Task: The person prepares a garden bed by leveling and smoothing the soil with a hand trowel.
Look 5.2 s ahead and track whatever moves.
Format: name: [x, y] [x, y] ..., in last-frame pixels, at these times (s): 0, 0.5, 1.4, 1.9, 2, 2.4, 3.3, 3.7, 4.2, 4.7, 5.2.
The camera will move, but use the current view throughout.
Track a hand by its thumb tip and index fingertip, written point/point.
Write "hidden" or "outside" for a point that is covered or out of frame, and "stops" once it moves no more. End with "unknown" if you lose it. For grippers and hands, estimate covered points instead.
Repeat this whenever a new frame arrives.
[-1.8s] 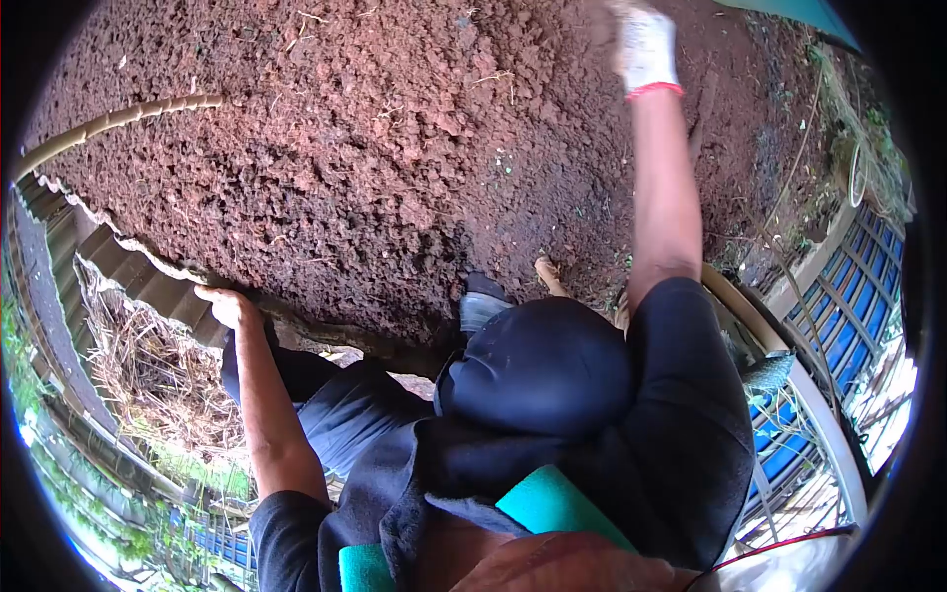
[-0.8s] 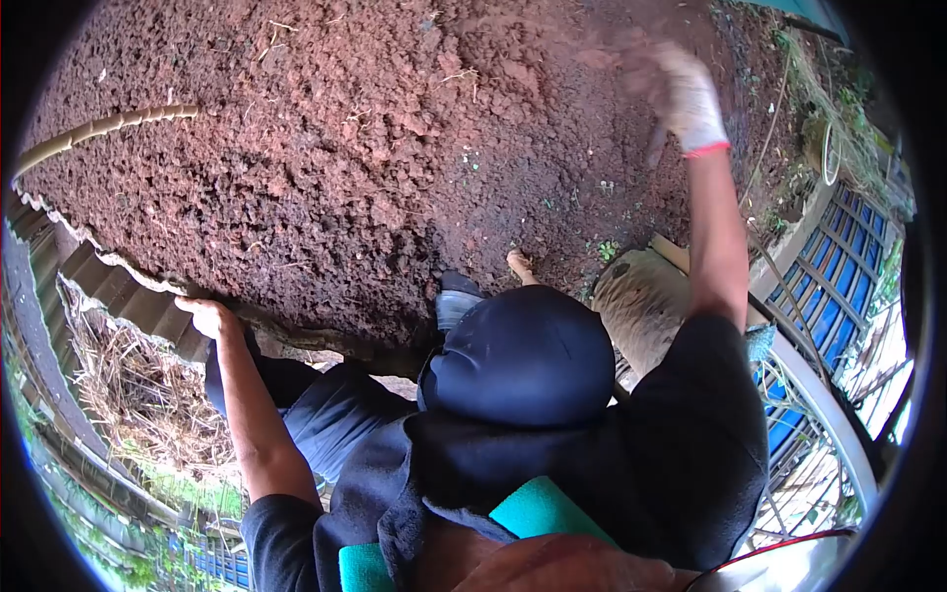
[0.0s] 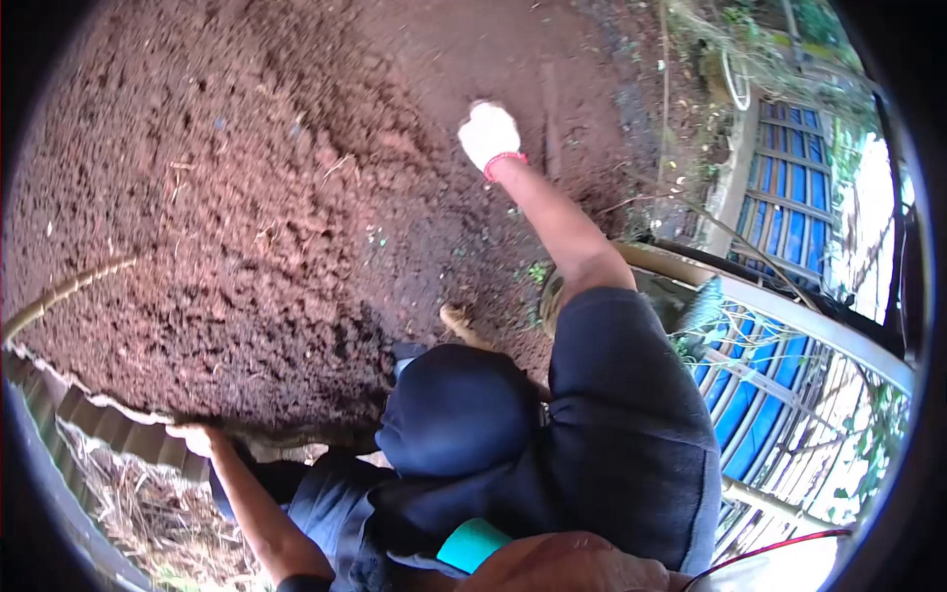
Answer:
narrow soil-covered hand trowel: [550, 121] [550, 121] [300, 107] [143, 230] [176, 167] [113, 260] [399, 85] [511, 132] [137, 214] [129, 213] [162, 318]
left hand: [170, 423]/[171, 424] [168, 422]/[185, 422] [173, 422]/[183, 427] [171, 420]/[192, 426] [171, 421]/[198, 427] [169, 423]/[203, 426] [152, 202]/[151, 205] [140, 343]/[141, 346] [175, 422]/[195, 421] [184, 430]/[220, 429] [191, 426]/[208, 428]
right hand: [465, 127]/[474, 127] [629, 68]/[646, 81] [350, 118]/[343, 112] [221, 201]/[220, 185] [239, 161]/[242, 154] [184, 231]/[189, 224] [409, 109]/[428, 88] [504, 153]/[518, 147] [205, 177]/[200, 157] [200, 170]/[192, 149] [236, 278]/[231, 242]

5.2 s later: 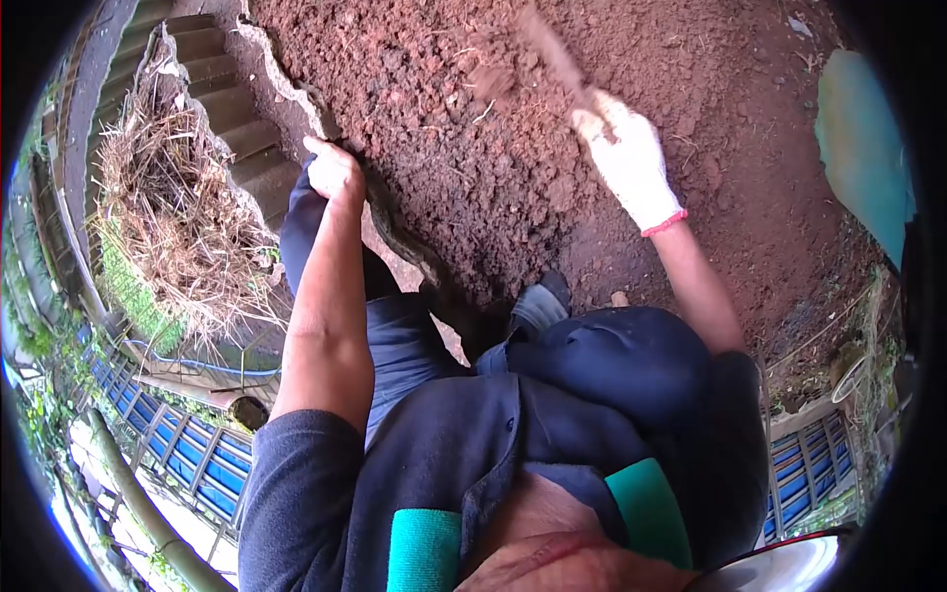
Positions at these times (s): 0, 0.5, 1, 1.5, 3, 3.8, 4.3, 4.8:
narrow soil-covered hand trowel: [559, 61] [588, 85] [605, 82] [572, 113] [587, 19] [765, 9] [789, 4] outside
left hand: [312, 139]/[319, 157] [502, 115]/[477, 91] [392, 108]/[395, 111] [486, 124]/[481, 107] [347, 111]/[311, 104] [322, 156]/[314, 158] [318, 158]/[319, 172] [328, 170]/[326, 176]
right hand: [582, 112]/[599, 87] [592, 138]/[611, 117] [605, 122]/[622, 100] [576, 153]/[593, 125] [620, 43]/[616, 53] outside outside outside

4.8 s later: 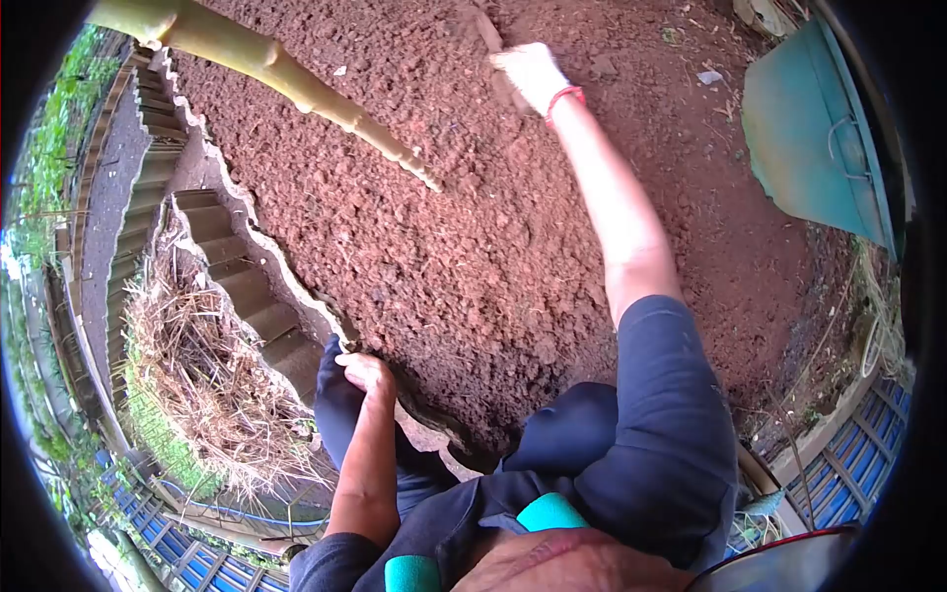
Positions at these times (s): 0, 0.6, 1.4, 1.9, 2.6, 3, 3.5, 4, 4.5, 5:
narrow soil-covered hand trowel: [493, 40] [683, 113] [713, 324] [714, 329] [736, 313] [745, 267] [730, 295] [722, 343] [711, 358] [701, 354]
left hand: [350, 354]/[348, 358] [336, 350]/[348, 357] [334, 355]/[343, 355] [355, 354]/[341, 361] [340, 351]/[323, 347] [343, 349]/[322, 353] [353, 350]/[335, 356] [370, 357]/[347, 362] stops
right hand: [497, 51]/[502, 59] [660, 132]/[672, 134] [694, 360]/[704, 344] [699, 342]/[696, 354] [716, 316]/[719, 324] [720, 269]/[720, 279] [713, 292]/[716, 300] [707, 345]/[708, 359] [697, 352]/[691, 371] [682, 361]/[677, 371]

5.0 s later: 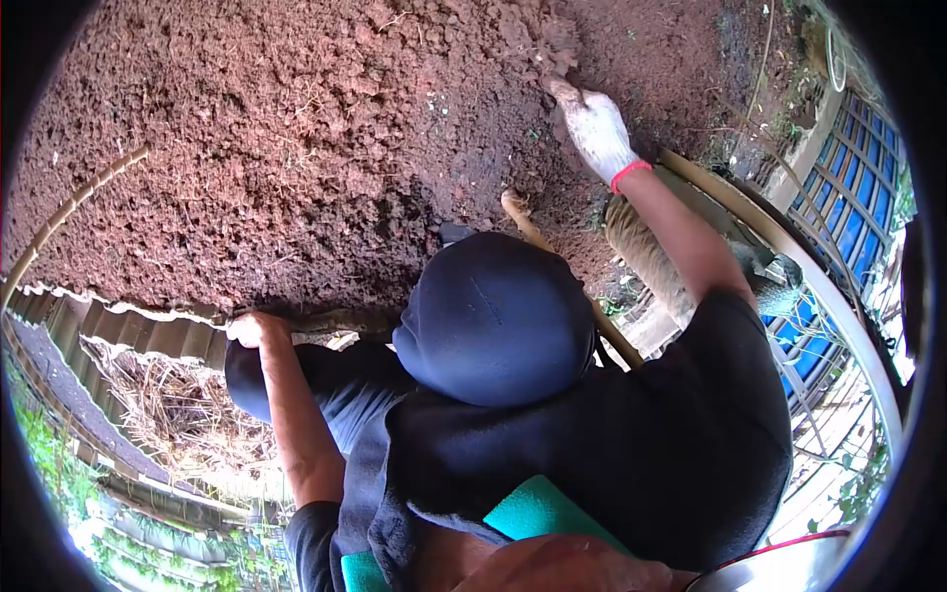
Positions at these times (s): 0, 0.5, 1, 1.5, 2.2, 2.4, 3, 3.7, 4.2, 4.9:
narrow soil-covered hand trowel: [549, 73] [636, 77] [613, 79] [613, 79] [613, 79] [613, 79] [613, 79] hidden hidden hidden
small pale lump of debris: hidden [573, 64] [573, 64] [585, 105] [418, 131] [348, 187] [329, 239] hidden hidden hidden
left hand: [258, 302]/[241, 328] [259, 311]/[239, 326] [266, 313]/[236, 328] [274, 318]/[231, 326] [269, 262]/[250, 259] [356, 216]/[341, 195] [303, 247]/[304, 235] [308, 371]/[306, 353] [131, 327]/[126, 327] [241, 331]/[266, 310]
right hand: [558, 95]/[565, 110] [608, 96]/[623, 114] [595, 73]/[592, 54] [595, 105]/[594, 100] [459, 137]/[438, 124] [370, 166]/[361, 155] [333, 200]/[312, 190] [407, 188]/[411, 170] [400, 179]/[397, 168] [610, 84]/[631, 67]

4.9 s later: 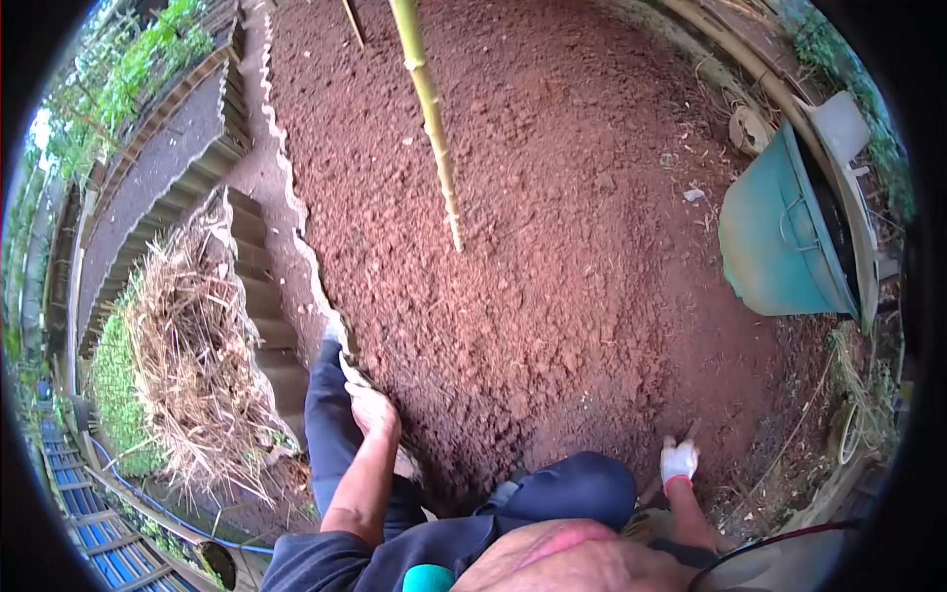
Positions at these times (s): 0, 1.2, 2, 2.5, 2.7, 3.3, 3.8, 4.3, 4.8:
left hand: [347, 382]/[365, 395] [352, 374]/[347, 383] [382, 386]/[368, 382] [615, 361]/[577, 370] [604, 369]/[583, 372] [430, 385]/[421, 396] [566, 425]/[561, 417] [587, 404]/[577, 399] [622, 387]/[616, 358]
right hand: [672, 440]/[689, 435] [631, 357]/[661, 337] [639, 306]/[658, 294] [640, 347]/[628, 345] [640, 353]/[626, 347] [670, 314]/[685, 313] [634, 362]/[633, 358] [641, 370]/[636, 364] [638, 371]/[636, 363]

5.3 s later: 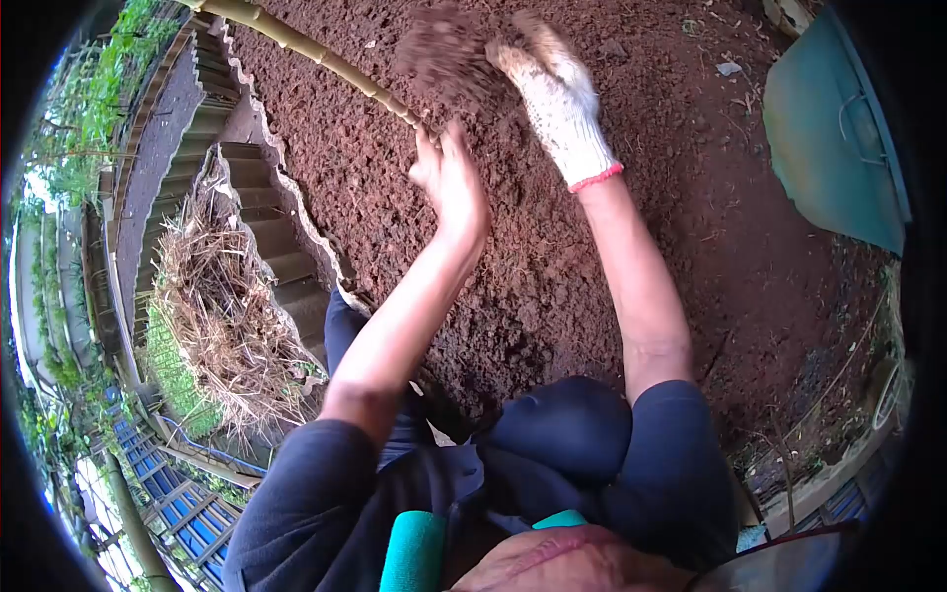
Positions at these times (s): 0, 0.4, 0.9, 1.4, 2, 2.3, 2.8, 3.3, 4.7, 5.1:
narrow soil-covered hand trowel: [716, 358] [716, 358] [716, 358] [716, 358] [716, 358] [716, 358] hidden hidden [699, 331] [734, 299]
left hand: [458, 132]/[425, 133] [337, 230]/[324, 244] [333, 229]/[331, 247] [312, 250]/[312, 246] [314, 221]/[301, 216] [352, 86]/[352, 68] [277, 148]/[275, 144] [332, 268]/[332, 266] [356, 289]/[346, 281] [356, 287]/[345, 286]
right hand: [532, 54]/[528, 40] [511, 36]/[519, 29] [502, 86]/[518, 81] [755, 355]/[764, 355] [675, 298]/[690, 271] [728, 327]/[753, 329] [706, 363]/[732, 359] [698, 385]/[711, 384] [694, 351]/[699, 366] [735, 328]/[742, 339]

